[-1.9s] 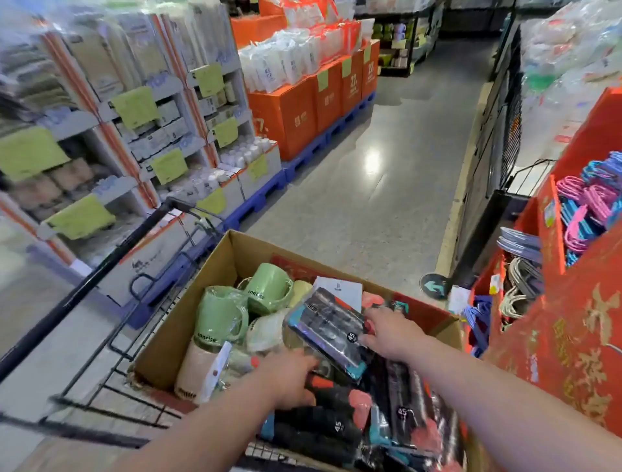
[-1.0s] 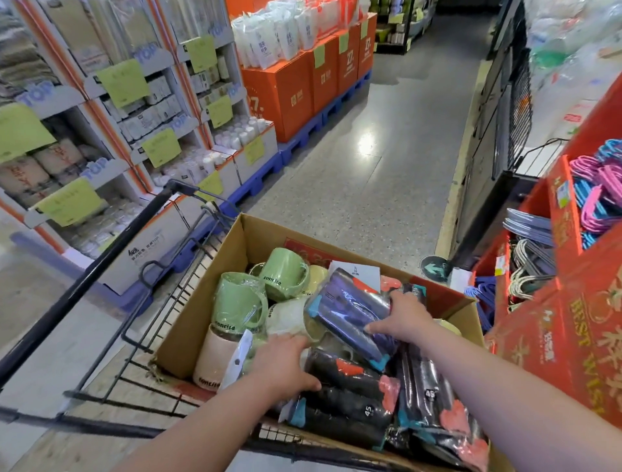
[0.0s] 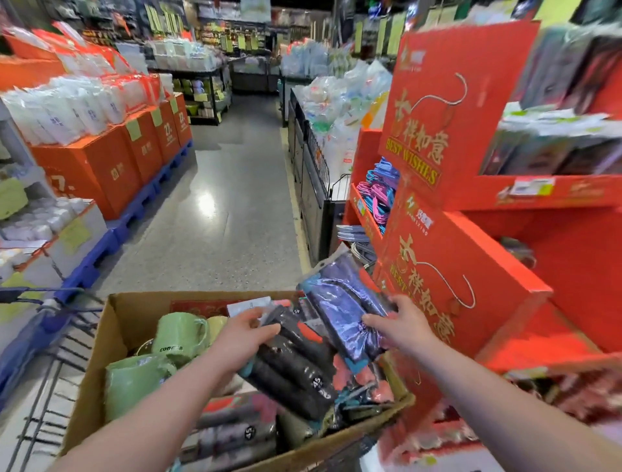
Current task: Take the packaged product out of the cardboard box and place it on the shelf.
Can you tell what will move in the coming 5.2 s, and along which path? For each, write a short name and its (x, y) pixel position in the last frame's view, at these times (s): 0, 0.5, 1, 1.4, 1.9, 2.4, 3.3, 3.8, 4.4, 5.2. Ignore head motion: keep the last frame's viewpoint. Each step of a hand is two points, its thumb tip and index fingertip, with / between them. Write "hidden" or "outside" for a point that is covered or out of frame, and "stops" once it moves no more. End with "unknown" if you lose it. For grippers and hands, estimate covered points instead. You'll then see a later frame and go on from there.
black trash bag roll pack: (346, 307) (430, 311) outside outside outside outside (567, 92) (518, 104) (555, 101) (558, 102)
black trash bag roll pack: (294, 362) (359, 359) (549, 377) outside outside outside (567, 169) (559, 164) (561, 156) (604, 89)
left hand: (284, 330)/(282, 319) (344, 307)/(349, 313) (521, 306)/(528, 317) outside outside (620, 151)/(620, 160) (547, 122)/(537, 132) (542, 116)/(528, 127) (548, 107)/(533, 120) (575, 81)/(548, 68)
right hand: (358, 316)/(383, 300) (450, 323)/(472, 316) outside outside outside outside (577, 92)/(567, 92) (527, 104)/(514, 106) (565, 83)/(552, 105) (609, 82)/(599, 91)

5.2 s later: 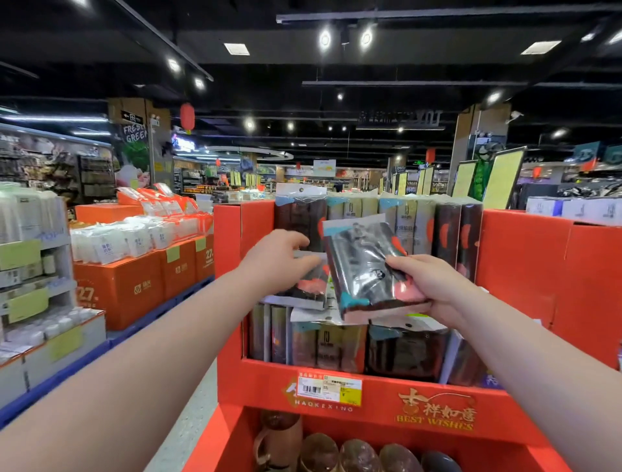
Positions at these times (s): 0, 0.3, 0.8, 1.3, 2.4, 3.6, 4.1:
black trash bag roll pack: (305, 280) (306, 272) (303, 269) (301, 271) (289, 282) stops
black trash bag roll pack: (371, 268) (368, 273) (362, 282) stops
left hand: (319, 258)/(309, 241) (327, 288)/(305, 291) (321, 286)/(315, 274) (322, 286)/(312, 280) outside unknown
right hand: (381, 259)/(379, 268) (374, 262)/(380, 268) (366, 271)/(377, 281) (368, 266)/(383, 283) outside unknown

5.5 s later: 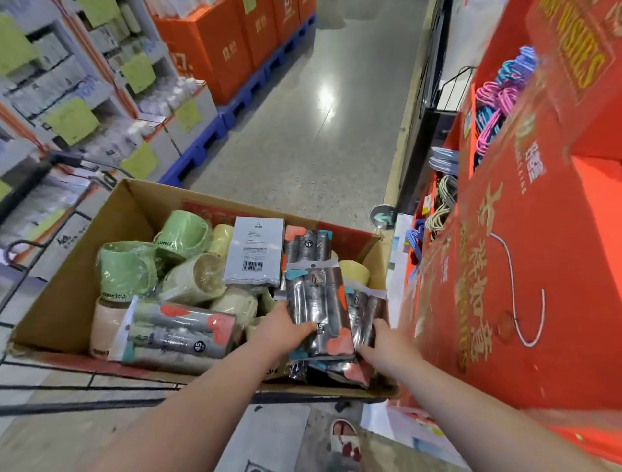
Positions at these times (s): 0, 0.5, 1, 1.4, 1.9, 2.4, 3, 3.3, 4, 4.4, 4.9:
dark brown trash bag roll pack: (320, 309) (321, 310) (306, 318) (290, 329) (273, 361) (286, 441) outside outside hidden hidden outside
black trash bag roll pack: (362, 326) (363, 328) (357, 329) (359, 334) (358, 383) outside outside hidden hidden hidden hidden
left hand: (315, 321)/(290, 302) (314, 323)/(289, 304) (297, 329)/(294, 320) (275, 345)/(274, 336) (246, 388)/(244, 359) (245, 471)/(248, 469) outside outside unknown
right hand: (356, 334)/(370, 326) (351, 336)/(379, 328) (355, 338)/(371, 334) (375, 344)/(389, 329) (383, 405)/(408, 377) outside outside unknown

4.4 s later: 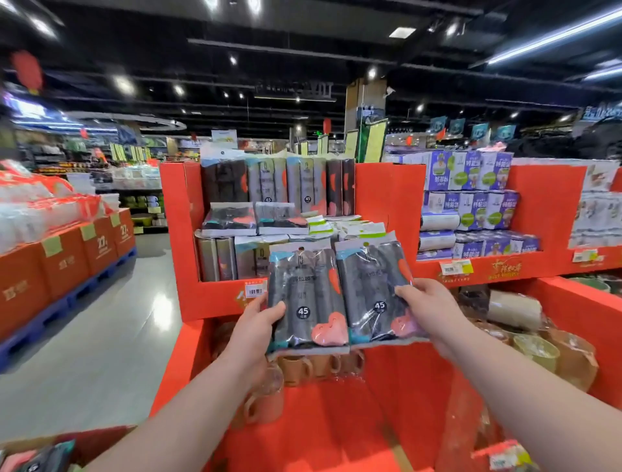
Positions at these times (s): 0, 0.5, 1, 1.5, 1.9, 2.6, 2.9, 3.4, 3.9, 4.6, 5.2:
dark brown trash bag roll pack: (306, 297) (286, 257) (278, 245) (277, 239) (281, 237) (292, 211) (279, 202) (247, 199) (238, 203) (228, 205) (228, 205)
black trash bag roll pack: (378, 289) (354, 230) (335, 215) (323, 218) (323, 219) (329, 213) stops
left hand: (285, 304)/(289, 290) (266, 262)/(257, 247) (262, 251)/(255, 238) (262, 246)/(259, 232) (267, 243)/(261, 230) (276, 217)/(275, 207) (258, 200)/(250, 202) (234, 219)/(228, 199) (224, 227)/(215, 198) (241, 246)/(235, 234) (282, 331)/(274, 318)
right hand: (396, 291)/(393, 299) (371, 227)/(371, 231) (351, 209)/(353, 213) (334, 208)/(338, 207) (331, 216)/(337, 218) (304, 215)/(307, 205) (291, 203)/(293, 209) (253, 197)/(262, 201) (236, 201)/(245, 201) (249, 220)/(247, 204) (290, 321)/(291, 304)

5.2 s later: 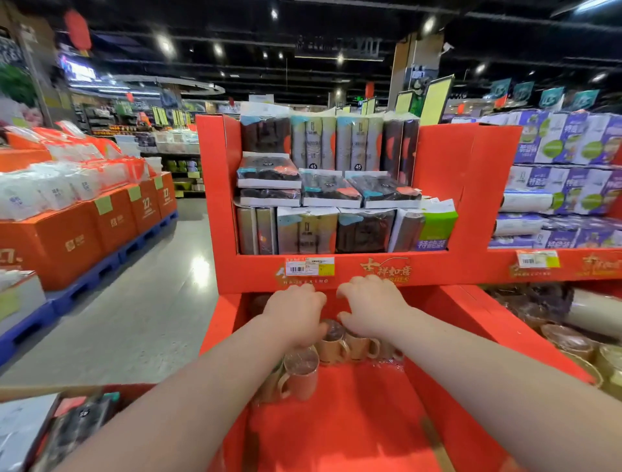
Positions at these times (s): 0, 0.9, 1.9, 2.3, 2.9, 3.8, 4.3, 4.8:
gray trash bag roll pack: hidden outside outside outside outside outside outside (3, 461)
left hand: (328, 321)/(318, 304) outside outside outside outside outside outside outside
right hand: (338, 311)/(339, 290) outside outside outside outside outside outside (16, 460)/(40, 440)

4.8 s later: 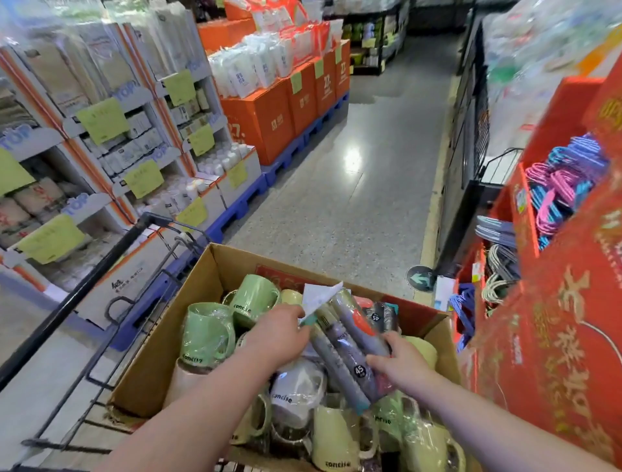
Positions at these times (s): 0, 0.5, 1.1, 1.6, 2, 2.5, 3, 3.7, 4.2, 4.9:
gray trash bag roll pack: (348, 347) (395, 337) (398, 346) (400, 354) (410, 372) (463, 441) outside hidden hidden hidden
pale gray pack with barcode: (319, 297) (329, 321) (329, 325) (329, 334) (345, 341) (378, 384) outside outside hidden outside
left hand: (308, 322)/(302, 310) (322, 324)/(310, 312) (327, 326)/(302, 309) (318, 335)/(311, 319) (327, 344)/(321, 319) (359, 394)/(354, 358) outside unknown
right hand: (365, 356)/(371, 341) (411, 353)/(423, 348) (409, 357)/(420, 355) (414, 368)/(427, 365) (422, 390)/(443, 386) outside/(496, 464) outside unknown

